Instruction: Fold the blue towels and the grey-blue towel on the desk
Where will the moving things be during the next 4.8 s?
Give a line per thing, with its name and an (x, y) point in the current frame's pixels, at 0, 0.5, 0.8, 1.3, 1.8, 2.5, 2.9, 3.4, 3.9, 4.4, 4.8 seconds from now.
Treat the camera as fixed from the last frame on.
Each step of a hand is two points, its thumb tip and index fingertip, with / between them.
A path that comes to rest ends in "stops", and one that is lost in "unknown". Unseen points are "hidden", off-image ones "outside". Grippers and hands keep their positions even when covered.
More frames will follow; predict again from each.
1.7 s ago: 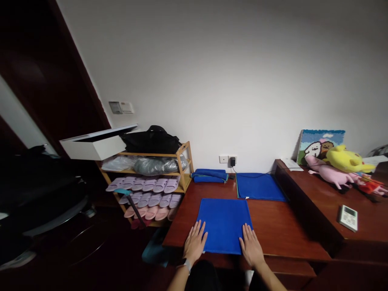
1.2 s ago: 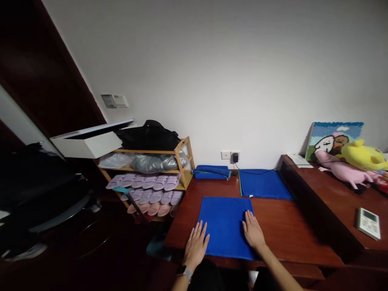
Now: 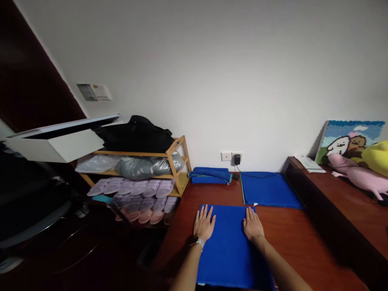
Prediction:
left hand: (213, 216)/(211, 206) (218, 214)/(214, 204) (243, 217)/(241, 208) (209, 212)/(205, 203) (235, 214)/(232, 203) (211, 214)/(207, 204) (210, 213)/(206, 204) (237, 234)/(235, 220) (208, 231)/(205, 219) (236, 241)/(234, 225) (213, 246)/(210, 231)
right hand: (244, 218)/(247, 208) (243, 216)/(247, 207) (244, 217)/(246, 207) (243, 216)/(247, 207) (243, 216)/(247, 207) (244, 216)/(247, 207) (244, 225)/(249, 215) (245, 226)/(248, 215) (245, 228)/(249, 217) (245, 240)/(248, 227) (245, 240)/(249, 227)

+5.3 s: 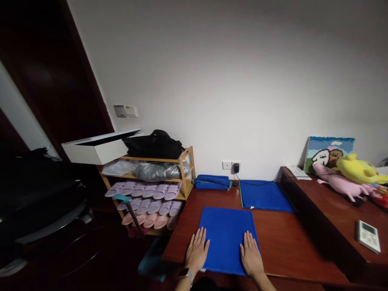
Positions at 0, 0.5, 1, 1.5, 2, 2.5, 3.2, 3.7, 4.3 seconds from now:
left hand: (208, 240)/(206, 228) (199, 235)/(197, 224) (228, 248)/(227, 233) (197, 254)/(195, 239) (198, 254)/(195, 239) (230, 237)/(227, 225) (203, 237)/(198, 227) (237, 227)/(235, 218) (205, 228)/(201, 218)

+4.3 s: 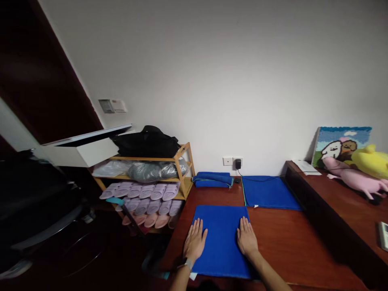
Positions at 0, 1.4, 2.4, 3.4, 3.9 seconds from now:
blue towel with white tag: (221, 238) (221, 238) (221, 238) (221, 238) (205, 245)
stack of folded blue towels: (270, 192) (270, 192) (269, 192) (281, 233) (284, 237)
left hand: (206, 231)/(202, 219) (204, 213)/(201, 206) (197, 230)/(199, 218) (174, 274)/(183, 259) (163, 276)/(175, 268)
right hand: (238, 228)/(241, 218) (236, 216)/(240, 208) (253, 207)/(254, 200) (253, 269)/(259, 249) (242, 277)/(231, 271)

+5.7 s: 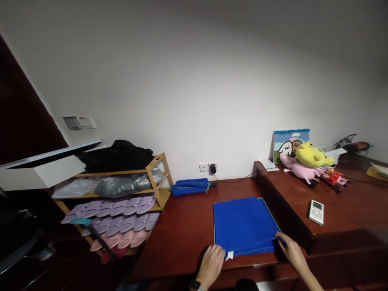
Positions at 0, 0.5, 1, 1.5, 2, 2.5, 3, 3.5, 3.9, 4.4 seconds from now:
blue towel with white tag: (245, 226) (246, 226) (247, 227) (243, 200) (240, 194) stops
grey-blue towel with green trim: (191, 185) (191, 185) (191, 185) (191, 185) (191, 185) (191, 185) (191, 185) (189, 187) (186, 168) (218, 240)
left hand: (222, 254)/(225, 257) (219, 259)/(224, 252) (176, 242)/(178, 232) (176, 243)/(178, 233) (176, 244)/(178, 233) (176, 246)/(178, 234) (176, 248)/(178, 235) (175, 248)/(178, 235) (175, 247)/(178, 235) (186, 217)/(190, 218)
right hand: (278, 240)/(274, 238) (274, 244)/(272, 240) (234, 230)/(237, 219) (234, 203)/(237, 196) (235, 196)/(237, 191) (207, 200)/(205, 196) (208, 201)/(205, 194) (202, 187)/(198, 179) (189, 157)/(186, 151) (206, 175)/(211, 179)

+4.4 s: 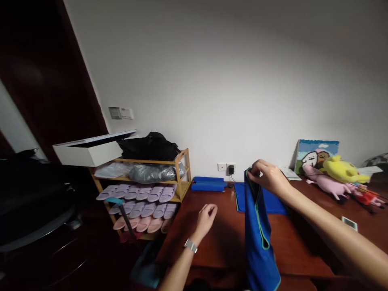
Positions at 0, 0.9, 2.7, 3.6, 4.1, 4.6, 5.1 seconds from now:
grey-blue towel with green trim: (258, 234) outside outside (233, 226) (232, 242) (232, 239) (230, 235)
left hand: (216, 210)/(218, 211) (272, 266)/(264, 260) (148, 239)/(142, 245) unknown
right hand: (249, 172)/(254, 176) (268, 245)/(263, 248) (371, 261)/(365, 252) (297, 250)/(294, 251) (303, 273)/(298, 271) (295, 262)/(291, 259) (272, 245)/(271, 234)

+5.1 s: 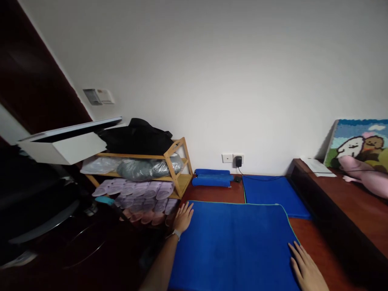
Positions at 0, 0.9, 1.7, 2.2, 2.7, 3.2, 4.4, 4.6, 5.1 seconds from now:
left hand: (194, 211)/(195, 205) (205, 214)/(205, 204) (208, 209)/(206, 201) (201, 206)/(199, 198) (225, 224)/(222, 211) (196, 222)/(192, 211) (200, 233)/(195, 220) (199, 235)/(194, 221) (208, 234)/(206, 219)
right hand: (291, 262)/(289, 245) (268, 215)/(266, 206) (267, 215)/(266, 205) (266, 214)/(268, 204) (267, 214)/(268, 204) (267, 215)/(269, 205) (279, 231)/(281, 219) (279, 232)/(281, 220) (281, 248)/(282, 233)

